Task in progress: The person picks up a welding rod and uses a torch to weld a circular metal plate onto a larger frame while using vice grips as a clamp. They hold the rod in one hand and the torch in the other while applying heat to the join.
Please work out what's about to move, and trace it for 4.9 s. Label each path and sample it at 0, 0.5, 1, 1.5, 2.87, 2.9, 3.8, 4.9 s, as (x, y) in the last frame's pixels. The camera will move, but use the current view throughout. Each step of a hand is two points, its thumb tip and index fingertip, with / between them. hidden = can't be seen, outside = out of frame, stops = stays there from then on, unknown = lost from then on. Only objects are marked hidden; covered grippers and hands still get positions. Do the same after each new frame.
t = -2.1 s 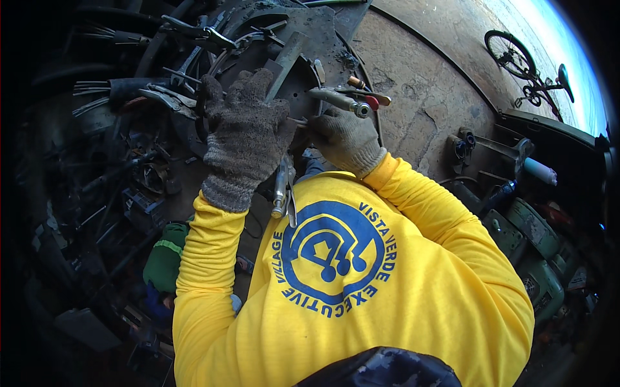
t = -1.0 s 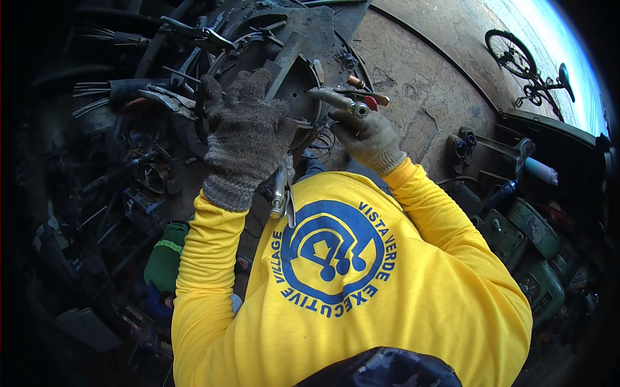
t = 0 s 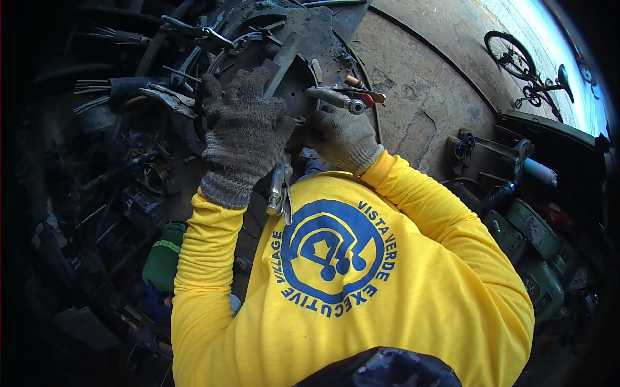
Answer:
short thin metal scriber: (304, 122) (302, 121) (304, 123) (340, 119) (302, 121) (302, 121) (301, 121) (310, 122)
right hand: (313, 133)/(310, 123) (311, 133)/(310, 125) (313, 135)/(311, 127) (352, 119)/(352, 109) (312, 134)/(309, 128) (312, 134)/(309, 128) (311, 136)/(308, 127) (319, 132)/(315, 122)

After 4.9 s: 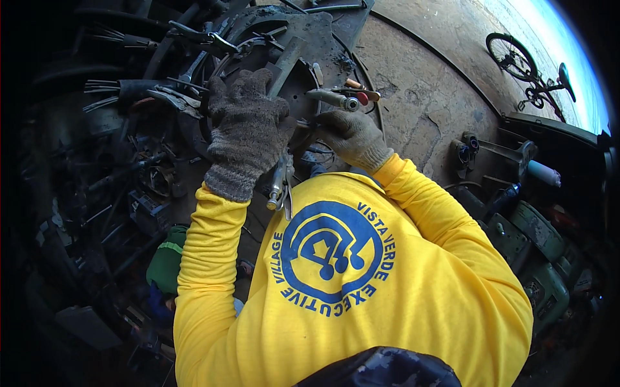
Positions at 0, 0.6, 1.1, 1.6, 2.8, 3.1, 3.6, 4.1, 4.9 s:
short thin metal scriber: (312, 124) (328, 123) (305, 123) (305, 123) (306, 124) (305, 123) (305, 125) (326, 117) (340, 123)
right hand: (321, 133)/(317, 124) (331, 130)/(329, 119) (311, 136)/(315, 126) (309, 136)/(314, 126) (317, 133)/(312, 125) (316, 132)/(310, 123) (315, 134)/(311, 126) (332, 115)/(331, 106) (349, 118)/(349, 110)

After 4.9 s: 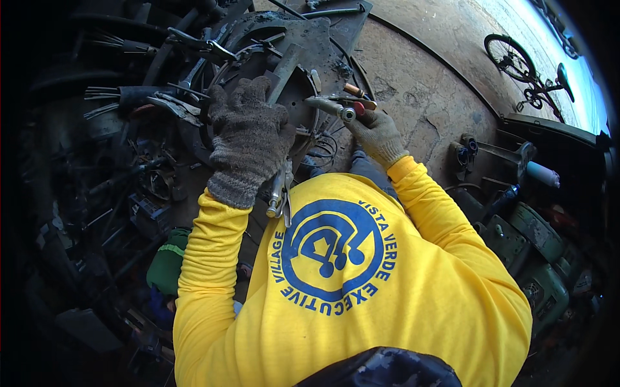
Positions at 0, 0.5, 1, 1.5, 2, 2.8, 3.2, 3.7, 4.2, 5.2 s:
bent thin metal welding rod: hidden hidden hidden hidden hidden hidden hidden (234, 76) (115, 164) (175, 174)
left hand: (287, 129)/(279, 120) (281, 131)/(277, 119) (282, 132)/(276, 120) (283, 126)/(279, 114) (291, 120)/(287, 109) (291, 121)/(289, 108) (282, 119)/(284, 108) (228, 86)/(224, 68) (91, 173)/(89, 162) (156, 184)/(158, 173)
right hand: (347, 123)/(347, 115) (375, 134)/(375, 130) (390, 138)/(390, 136) (386, 153)/(389, 150) (388, 178)/(391, 176) (386, 170)/(388, 168) (385, 166)/(387, 165) (386, 162)/(390, 163) (393, 168)/(396, 168) (388, 165)/(391, 163)

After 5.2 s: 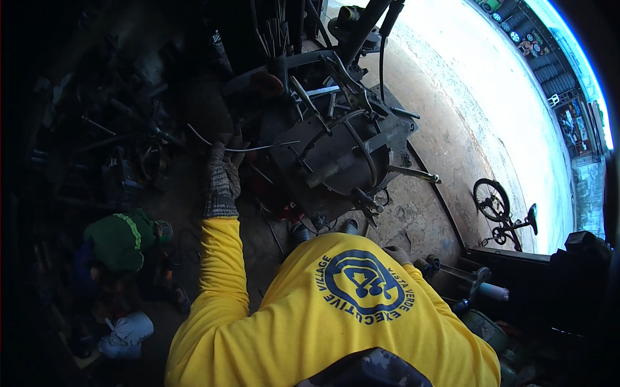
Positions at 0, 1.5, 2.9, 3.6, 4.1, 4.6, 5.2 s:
left hand: (217, 142)/(223, 136) (283, 99)/(290, 96) (295, 171)/(293, 165) (295, 177)/(292, 165) (297, 178)/(292, 166) stops

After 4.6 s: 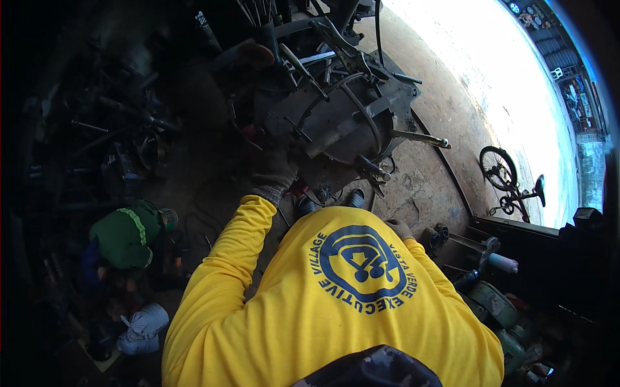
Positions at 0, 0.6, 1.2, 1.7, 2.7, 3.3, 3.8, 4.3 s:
left hand: (297, 150)/(292, 136) (299, 150)/(294, 137) (294, 148)/(290, 138) (292, 150)/(290, 139) (289, 152)/(285, 139) (287, 203)/(284, 190) (372, 210)/(359, 209) (357, 29)/(337, 31)
right hand: (382, 222)/(383, 223) (382, 223)/(383, 225) (381, 225)/(380, 225) (380, 223)/(380, 224) (385, 227)/(386, 228) (413, 225)/(409, 227) (452, 229)/(449, 230) (451, 216)/(449, 219)

